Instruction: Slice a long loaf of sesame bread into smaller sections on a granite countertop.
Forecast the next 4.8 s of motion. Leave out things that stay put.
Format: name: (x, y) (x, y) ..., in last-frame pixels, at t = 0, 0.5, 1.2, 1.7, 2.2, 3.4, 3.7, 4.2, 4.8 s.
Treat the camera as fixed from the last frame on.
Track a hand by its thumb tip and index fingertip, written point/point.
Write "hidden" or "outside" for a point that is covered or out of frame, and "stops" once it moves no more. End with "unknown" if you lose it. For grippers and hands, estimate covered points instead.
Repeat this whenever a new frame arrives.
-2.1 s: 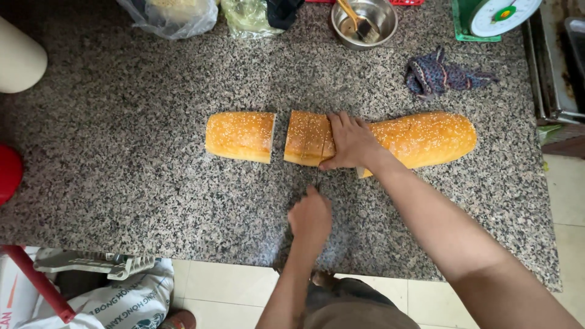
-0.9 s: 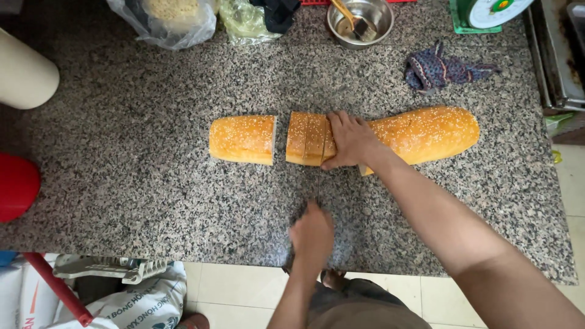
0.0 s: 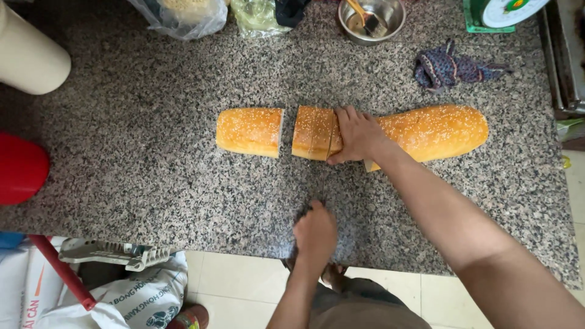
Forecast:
long bread knife with black handle: (324, 187) (321, 202) (304, 241) (195, 166) (205, 148) stops
sesame bread section with two cut ends: (320, 133) (320, 133) (320, 133) (320, 133) (320, 133) (328, 107) (315, 62) (316, 53) (319, 51)
short tapered end piece of sesame bread: (250, 132) (250, 132) (250, 132) (250, 132) (250, 132) (250, 132) (250, 132) (250, 132) (261, 127)
left hand: (329, 216)/(314, 207) (325, 229)/(317, 233) (306, 282)/(285, 264) (198, 212)/(183, 204) (217, 136)/(206, 121) (351, 87)/(341, 81) (341, 28)/(329, 40) (334, 12)/(331, 24) (277, 97)/(280, 108)
right hand: (327, 165)/(338, 111) (331, 165)/(337, 107) (328, 162)/(336, 104) (338, 157)/(344, 152) (354, 147)/(342, 151) (353, 112)/(342, 123) (339, 65)/(328, 75) (339, 70)/(326, 77) (290, 159)/(283, 163)

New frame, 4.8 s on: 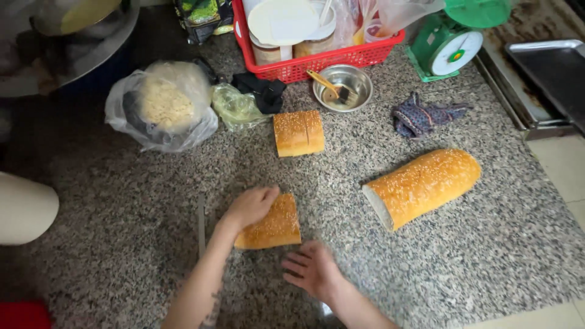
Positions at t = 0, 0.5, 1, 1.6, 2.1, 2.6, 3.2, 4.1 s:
long bread knife with black handle: (202, 249) (202, 249) (202, 249) (212, 240) (290, 233) (304, 224) (305, 225) (315, 226)
short tapered end piece of sesame bread: (269, 222) (282, 227) (308, 218) stops
left hand: (276, 189)/(278, 194) (255, 202)/(258, 205) (283, 252)/(283, 247) (214, 299)/(201, 285) (301, 273)/(289, 267) (311, 264)/(296, 254) (311, 265)/(297, 253) (322, 260)/(310, 251)
right hand: (306, 246)/(296, 249) (310, 205)/(301, 209) (298, 188)/(302, 182) (347, 242)/(355, 225) (342, 262)/(350, 242) (342, 261)/(350, 242) (341, 260)/(352, 240) (343, 256)/(354, 236)

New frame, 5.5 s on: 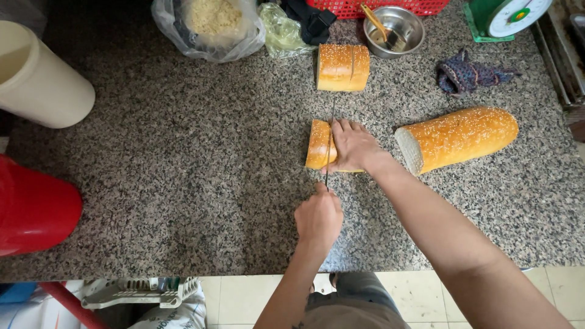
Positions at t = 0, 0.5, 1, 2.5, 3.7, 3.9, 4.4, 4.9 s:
long bread knife with black handle: (327, 172) (325, 173) (325, 173) (323, 186) (320, 189) (321, 177) (319, 190) (317, 187)
left hand: (332, 193)/(319, 187) (331, 200)/(317, 189) (333, 197)/(318, 188) (328, 212)/(313, 202) (330, 215)/(314, 210) (328, 203)/(311, 191) (325, 216)/(310, 208) (324, 213)/(310, 206)

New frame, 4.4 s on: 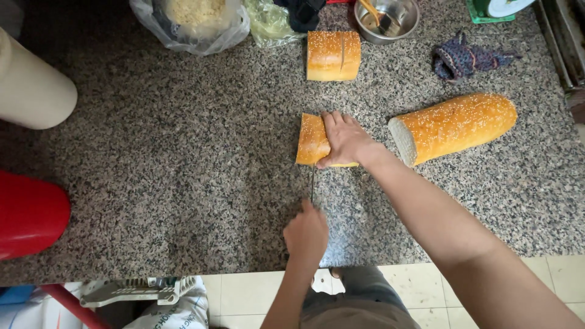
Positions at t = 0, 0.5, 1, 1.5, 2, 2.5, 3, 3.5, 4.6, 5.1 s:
long bread knife with black handle: (313, 187) (311, 184) (313, 171) (312, 171) (308, 196) (306, 229) (293, 257) (328, 170) stops
left hand: (319, 214)/(305, 205) (318, 210)/(304, 202) (319, 193)/(305, 187) (319, 194)/(306, 191) (312, 223)/(304, 220) (312, 260)/(297, 253) (295, 288)/(286, 286) (329, 193)/(317, 186) (339, 192)/(324, 184) (336, 192)/(323, 183)
right hand: (317, 171)/(324, 114) (316, 172)/(324, 115) (315, 172)/(323, 116) (320, 171)/(323, 113) (320, 170)/(322, 111) (319, 171)/(321, 111) (325, 171)/(334, 104) (339, 183)/(368, 129) (327, 172)/(339, 119) (330, 171)/(339, 121)

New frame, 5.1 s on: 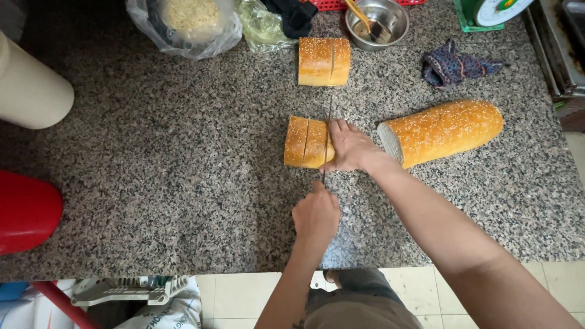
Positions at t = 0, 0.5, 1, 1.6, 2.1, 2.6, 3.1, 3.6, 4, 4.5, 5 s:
long bread knife with black handle: (324, 171) (323, 175) (323, 174) (323, 180) (322, 190) (322, 182) (320, 182) (320, 195) (319, 195) (318, 193) (318, 179)
left hand: (328, 193)/(315, 184) (328, 198)/(315, 188) (333, 199)/(316, 190) (328, 208)/(312, 196) (327, 217)/(311, 207) (328, 206)/(312, 198) (327, 209)/(309, 194) (325, 223)/(310, 212) (323, 219)/(309, 210) (326, 218)/(309, 209) (324, 200)/(316, 202)

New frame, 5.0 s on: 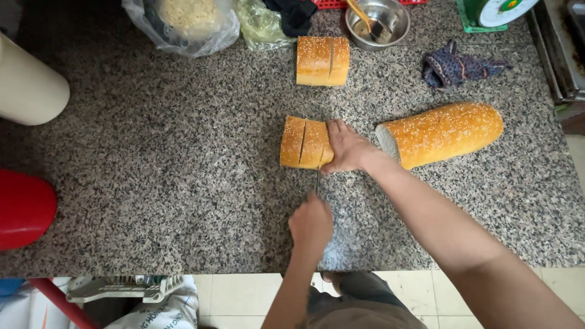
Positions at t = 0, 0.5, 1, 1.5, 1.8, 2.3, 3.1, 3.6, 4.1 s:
long bread knife with black handle: (317, 182) (317, 183) (316, 205) (313, 229) (314, 218) (259, 218) (229, 162) stops
short tapered end piece of sesame bread: (311, 143) (311, 143) (311, 143) (311, 143) (311, 143) (311, 143) (311, 143) (313, 151) (256, 102)
left hand: (323, 203)/(316, 205) (322, 204)/(313, 206) (321, 234)/(310, 229) (316, 259)/(306, 259) (317, 249)/(306, 246) (248, 261)/(248, 249) (312, 129)/(307, 115) (346, 137)/(334, 135) (288, 87)/(279, 85)
right hand: (324, 177)/(330, 119) (324, 176)/(329, 119) (325, 176)/(330, 119) (323, 175)/(328, 119) (325, 174)/(328, 119) (340, 161)/(353, 156) (356, 167)/(339, 175) (342, 167)/(329, 179) (291, 111)/(268, 120)

